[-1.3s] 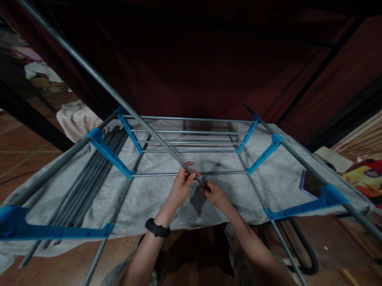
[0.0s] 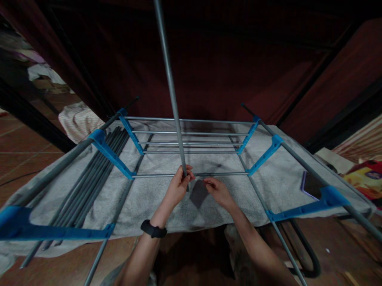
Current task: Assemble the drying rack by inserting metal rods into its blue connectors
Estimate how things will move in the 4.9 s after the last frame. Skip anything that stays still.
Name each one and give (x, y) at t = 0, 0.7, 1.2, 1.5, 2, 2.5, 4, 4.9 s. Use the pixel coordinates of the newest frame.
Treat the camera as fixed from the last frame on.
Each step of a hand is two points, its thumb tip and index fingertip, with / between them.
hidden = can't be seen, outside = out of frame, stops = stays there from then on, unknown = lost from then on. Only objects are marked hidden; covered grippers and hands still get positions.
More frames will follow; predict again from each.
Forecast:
gray metal rod: (176, 115) (222, 171) (201, 167) (194, 172) (194, 174) (193, 177) (196, 181) (196, 183)
left hand: (191, 177)/(192, 170) (168, 181)/(172, 181) (156, 183)/(163, 182) (157, 181)/(164, 182) (156, 181)/(164, 179) (166, 181)/(170, 179) (179, 186)/(182, 182) (181, 186)/(184, 183)
right hand: (207, 186)/(202, 183) (226, 177)/(224, 172) (231, 172)/(231, 167) (235, 171)/(235, 165) (241, 168)/(241, 167) (237, 172)/(239, 173) (241, 178)/(243, 177) (242, 180)/(244, 178)

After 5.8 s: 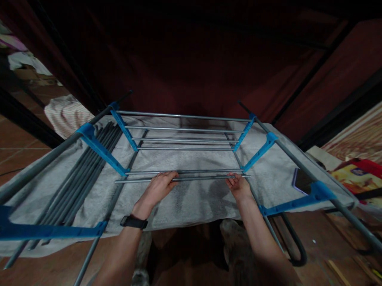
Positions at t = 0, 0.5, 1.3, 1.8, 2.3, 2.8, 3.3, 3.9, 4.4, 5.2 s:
gray metal rod: (186, 179) (182, 179) (183, 180) (185, 180) (191, 179) (194, 175) (194, 171) (189, 169) (182, 166) (168, 160)
left hand: (176, 182)/(179, 179) (175, 183)/(178, 179) (177, 182)/(180, 181) (178, 183)/(183, 181) (173, 184)/(179, 180) (155, 176)/(159, 174) (145, 165)/(134, 161) (153, 162)/(149, 160) (147, 157)/(142, 154) (169, 161)/(164, 154)
right hand: (234, 176)/(236, 175) (233, 175)/(235, 175) (232, 176)/(234, 175) (233, 176)/(234, 175) (236, 175)/(237, 174) (243, 175)/(244, 173) (242, 176)/(244, 173) (239, 176)/(241, 174) (240, 179)/(242, 175) (227, 179)/(230, 178)

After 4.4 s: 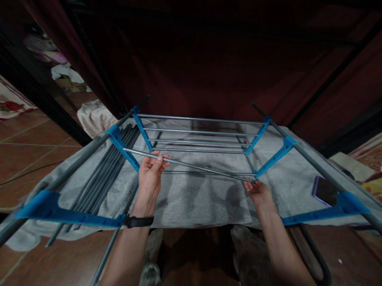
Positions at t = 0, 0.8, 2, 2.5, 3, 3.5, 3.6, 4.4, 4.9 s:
gray metal rod: (195, 167) (182, 160) (159, 143) (163, 137) (174, 118) (194, 109) (216, 123) (193, 176) (197, 181)
left hand: (164, 157)/(160, 154) (185, 161)/(179, 154) (195, 167)/(192, 160) (195, 167)/(192, 157) (189, 166)/(189, 156) (183, 165)/(185, 158) (182, 167)/(184, 163) (171, 181)/(179, 179) (174, 185)/(179, 184)
right hand: (253, 183)/(255, 179) (239, 183)/(243, 181) (214, 185)/(215, 184) (208, 189)/(206, 186) (214, 184)/(213, 182) (227, 177)/(229, 173) (229, 177)/(231, 173) (242, 176)/(243, 169) (247, 178)/(250, 178)

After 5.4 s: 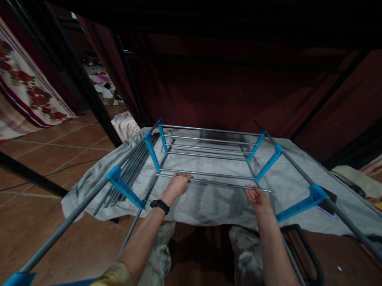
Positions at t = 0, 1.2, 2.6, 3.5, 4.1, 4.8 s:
left hand: (183, 182)/(190, 182) (186, 183)/(187, 181) (185, 185)/(186, 183) (169, 175)/(172, 173) (167, 171)/(162, 167) (170, 169)/(168, 167)
right hand: (253, 189)/(254, 188) (251, 183)/(253, 183) (250, 185)/(253, 184) (259, 187)/(260, 187) (258, 187)/(262, 185) (260, 190)/(265, 186)

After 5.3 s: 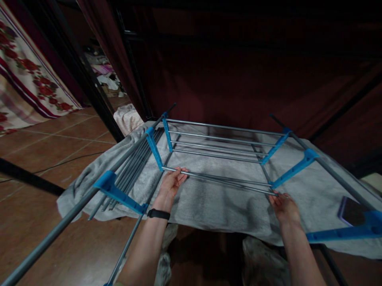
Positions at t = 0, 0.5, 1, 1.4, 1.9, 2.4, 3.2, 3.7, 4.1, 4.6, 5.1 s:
gray metal rod: (215, 180) (214, 180) (214, 177) (213, 173) (209, 167) (205, 165) (194, 161) (190, 156) (185, 148) (186, 121) (229, 169)
left hand: (181, 171)/(180, 169) (183, 171)/(182, 170) (192, 169)/(189, 168) (198, 167)/(194, 165) (198, 162)/(194, 159) (197, 161)/(194, 158) (203, 164)/(200, 160) (208, 165)/(205, 161) (215, 170)/(212, 164) (205, 163)/(204, 152) (197, 174)/(202, 172)
right hand: (277, 196)/(284, 195) (279, 197)/(285, 195) (278, 197)/(281, 197) (276, 198)/(279, 196) (271, 197)/(273, 195) (264, 195)/(266, 193) (246, 192)/(246, 190) (239, 192)/(236, 189) (231, 192)/(228, 190) (240, 196)/(234, 187) (254, 189)/(249, 184)

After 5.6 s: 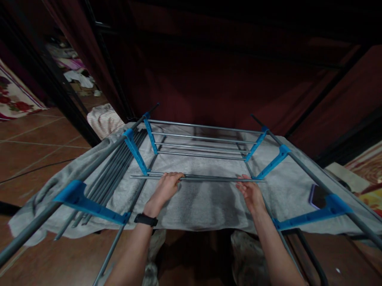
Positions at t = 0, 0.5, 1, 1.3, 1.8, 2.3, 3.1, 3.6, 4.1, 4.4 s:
gray metal rod: (197, 179) (202, 186) (204, 187) (206, 187) (206, 186) (206, 186) (202, 187) (197, 186) stops
left hand: (176, 182)/(186, 179) (185, 187)/(193, 187) (192, 188)/(196, 188) (194, 188)/(198, 187) (195, 188)/(200, 184) (196, 188)/(198, 188) (196, 190)/(198, 187) stops
right hand: (244, 182)/(244, 178) (249, 188)/(251, 187) (252, 192)/(254, 189) (253, 193)/(255, 189) (253, 193)/(254, 189) (252, 195)/(255, 189) (256, 187)/(257, 186) (253, 185)/(256, 185) (255, 189)/(258, 186) (259, 192)/(261, 188)

